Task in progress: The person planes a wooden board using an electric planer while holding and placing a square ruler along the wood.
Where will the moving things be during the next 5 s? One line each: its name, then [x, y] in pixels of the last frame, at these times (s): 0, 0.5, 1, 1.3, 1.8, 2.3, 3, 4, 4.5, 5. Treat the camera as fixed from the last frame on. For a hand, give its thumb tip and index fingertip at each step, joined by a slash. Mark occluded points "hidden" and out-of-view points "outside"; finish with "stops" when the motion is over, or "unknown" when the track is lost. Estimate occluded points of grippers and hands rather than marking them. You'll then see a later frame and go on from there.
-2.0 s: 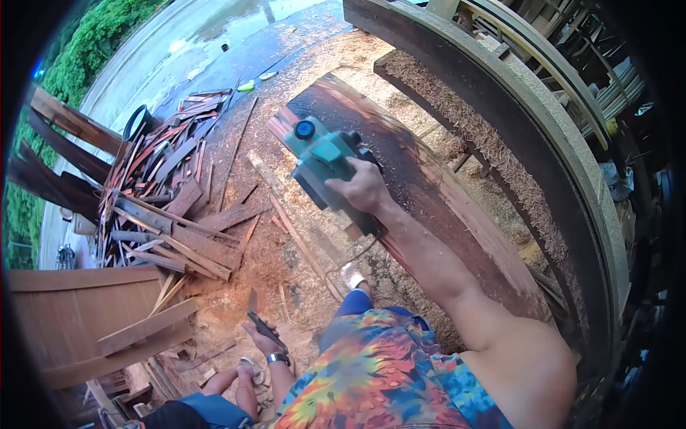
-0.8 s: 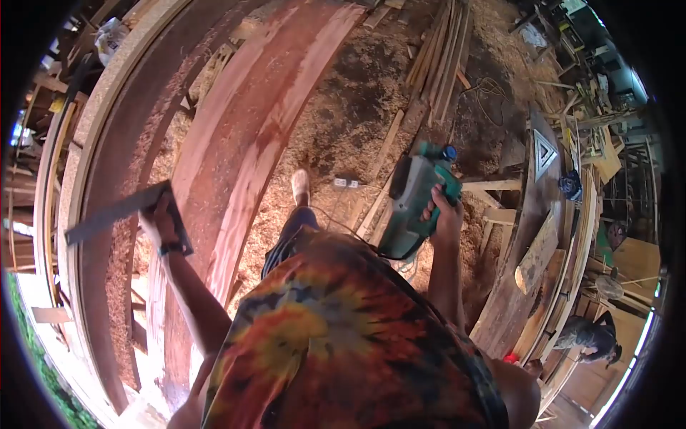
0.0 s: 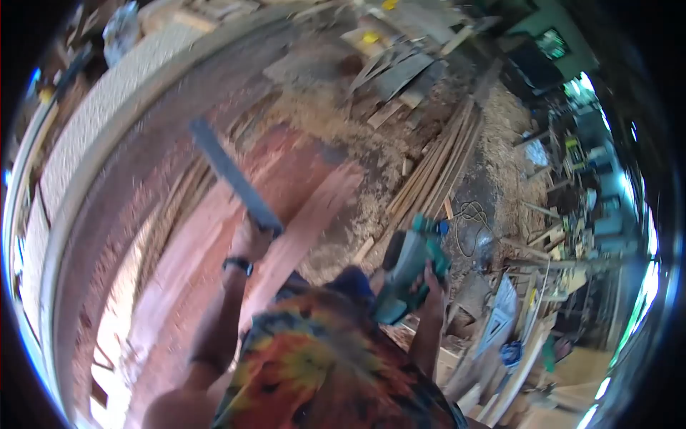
teal electric planer: [409, 268] [377, 146] [377, 160] [352, 155] [335, 150] [359, 168] [379, 176] [354, 151] [378, 171] [331, 145]
metal square ruler: [240, 184] [231, 213] [226, 277] stops
left hand: [270, 226]/[254, 205] [277, 228]/[263, 227] [257, 257]/[247, 261] [252, 258]/[241, 265] [248, 257]/[238, 265] [247, 259]/[236, 265] [250, 257]/[240, 262] stops
right hand: [430, 268]/[429, 261] [396, 138]/[385, 147] [392, 162]/[388, 171] [354, 144]/[359, 157] [331, 128]/[326, 145] [367, 157]/[366, 172] [394, 170]/[390, 183] [356, 131]/[356, 151] [397, 169]/[392, 180] [330, 130]/[334, 144]

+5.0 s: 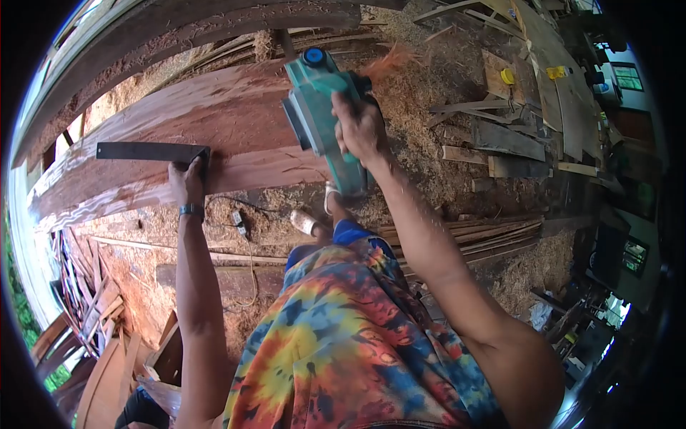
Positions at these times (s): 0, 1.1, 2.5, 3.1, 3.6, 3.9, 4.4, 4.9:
teal electric planer: [326, 114] [470, 160] [459, 157] [360, 176] [259, 125] [236, 114] [334, 161] [233, 107]
metal square ruler: [165, 152] [316, 114] [294, 138] [219, 221] [256, 243] [184, 239] [165, 170] [160, 173]
left hand: [195, 158]/[188, 155] [340, 165]/[301, 127] [322, 177]/[286, 144] [259, 228]/[218, 230] [280, 240]/[255, 245] [197, 219]/[175, 229] [198, 158]/[164, 176] [198, 159]/[160, 174]
right hand: [334, 96]/[335, 117] [478, 154]/[467, 152] [466, 167]/[447, 168] [378, 195]/[374, 197] [252, 121]/[266, 131] [213, 102]/[227, 120] [362, 181]/[364, 186] [208, 95]/[226, 108]

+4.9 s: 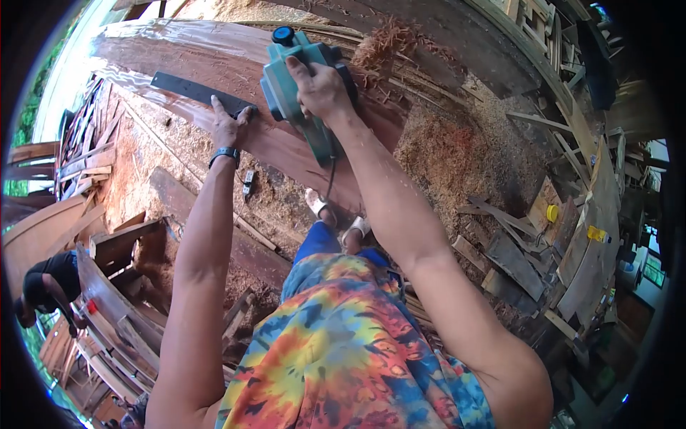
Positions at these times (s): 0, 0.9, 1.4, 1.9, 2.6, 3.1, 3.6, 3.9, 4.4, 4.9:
teal electric planer: [304, 88] [333, 113] [363, 162] [356, 127] [366, 203] [351, 137] [351, 129] [389, 196] [357, 118] [361, 219]
right hand: [291, 63]/[298, 84] [329, 107]/[332, 123] [371, 182]/[366, 188] [367, 136]/[360, 150] [375, 242]/[372, 237] [351, 156]/[352, 163] [343, 133]/[344, 140] [393, 224]/[390, 224] [371, 86]/[361, 112] [381, 260]/[373, 252]

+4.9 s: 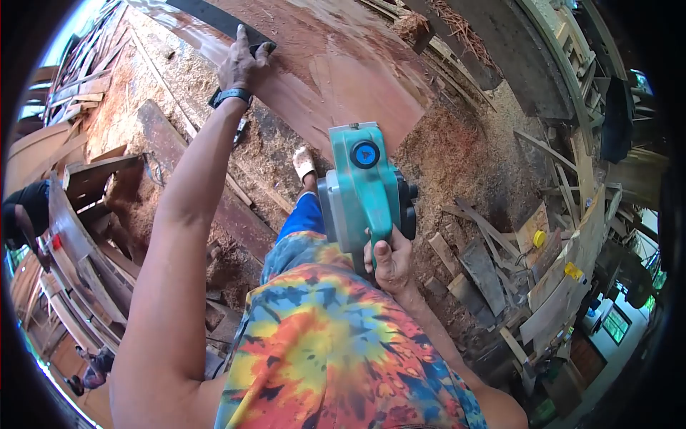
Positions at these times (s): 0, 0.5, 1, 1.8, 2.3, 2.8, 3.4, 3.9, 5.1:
teal electric planer: [364, 193] [326, 102] [278, 0] [298, 66] [274, 0] [340, 156] outside [334, 135] [294, 23]
metal square ruler: [229, 24] [205, 21] [183, 19] stops
left hand: [267, 42]/[239, 28] [240, 35]/[215, 23] [218, 22]/[198, 19] stops
right hand: [380, 243]/[366, 232] [327, 120]/[324, 135] outside [306, 70]/[308, 94] outside [353, 206]/[350, 203] outside [344, 164]/[346, 177] outside/[306, 29]

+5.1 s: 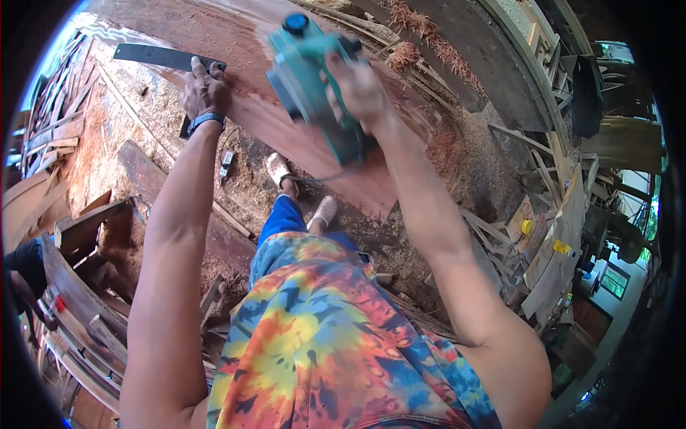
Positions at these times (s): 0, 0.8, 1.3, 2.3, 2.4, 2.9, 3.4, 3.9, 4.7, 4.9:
teal electric planer: [317, 79] [364, 162] [288, 30] [234, 59] [217, 32] [213, 19] [291, 141] [202, 8] [301, 144] [276, 105]
metal square ruler: [180, 60] [181, 60] [178, 60] [162, 63] [149, 57] [127, 57] stops
left hand: [215, 63]/[194, 59] [214, 64]/[194, 60] [216, 64]/[195, 60] [189, 61]/[171, 61] [183, 53]/[159, 54] [150, 48]/[131, 53] stops
right hand: [331, 57]/[326, 82] [393, 190]/[376, 193] outside/[295, 15] [243, 44]/[250, 74] [218, 7]/[228, 35] outside/[213, 15] [307, 179]/[310, 184] outside/[212, 6] [320, 181]/[323, 185] [296, 132]/[302, 147]

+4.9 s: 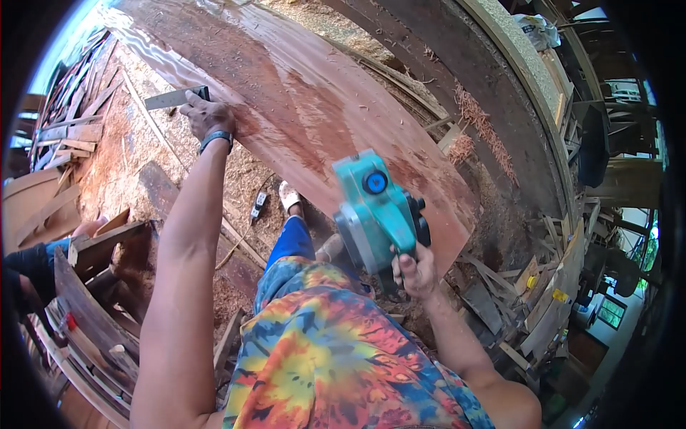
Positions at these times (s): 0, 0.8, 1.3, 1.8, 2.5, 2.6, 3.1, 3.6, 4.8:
teal electric planer: [377, 214] [332, 122] [394, 238] [301, 66] [410, 272] [407, 269] [353, 138] [357, 140] [326, 79]
right hand: [406, 256]/[392, 251] [347, 107]/[343, 133] [424, 278]/[406, 268] [305, 21]/[304, 53] [435, 314]/[418, 301] [433, 312]/[416, 299] [360, 135]/[355, 151] [359, 126]/[353, 145] [340, 34]/[329, 63]

